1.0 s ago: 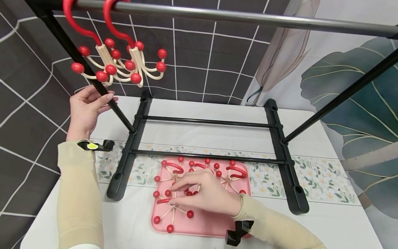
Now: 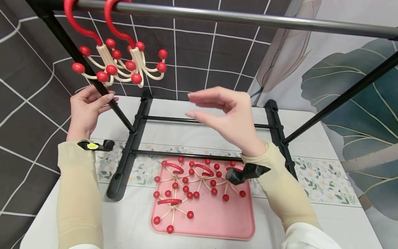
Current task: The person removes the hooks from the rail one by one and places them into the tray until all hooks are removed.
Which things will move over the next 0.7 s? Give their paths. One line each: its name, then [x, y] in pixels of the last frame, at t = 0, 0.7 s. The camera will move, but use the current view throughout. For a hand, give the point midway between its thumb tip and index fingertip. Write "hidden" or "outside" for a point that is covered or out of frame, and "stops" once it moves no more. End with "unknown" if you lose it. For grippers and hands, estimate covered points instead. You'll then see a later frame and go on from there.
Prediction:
right hand: [193, 107] [145, 46]

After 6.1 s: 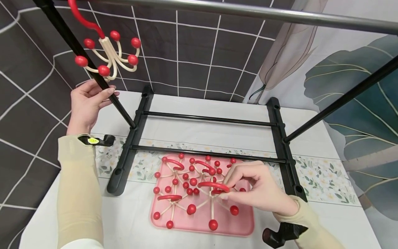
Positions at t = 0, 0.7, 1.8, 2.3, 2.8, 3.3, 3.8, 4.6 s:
red and cream multi-prong hook: [213, 194] [206, 203] [201, 201] stops
right hand: [227, 196] [215, 203] [210, 203] [210, 207] [217, 185] [228, 145] [217, 108] [143, 52]

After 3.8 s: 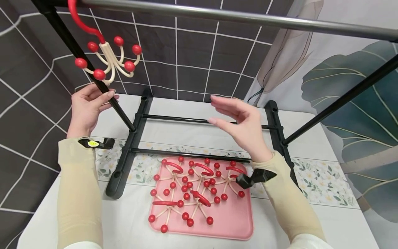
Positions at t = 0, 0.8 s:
right hand: [215, 110] [143, 56]

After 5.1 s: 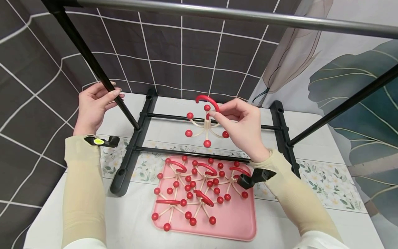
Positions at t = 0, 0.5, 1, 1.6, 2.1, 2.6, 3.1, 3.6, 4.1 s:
red and cream multi-prong hook: [208, 122] [216, 138] [226, 146] [237, 159] [239, 179] [240, 198] [238, 202] [235, 202] [236, 206]
right hand: [217, 112] [227, 128] [241, 137] [256, 150] [261, 176] [260, 198] [255, 200] [250, 201] [251, 207]

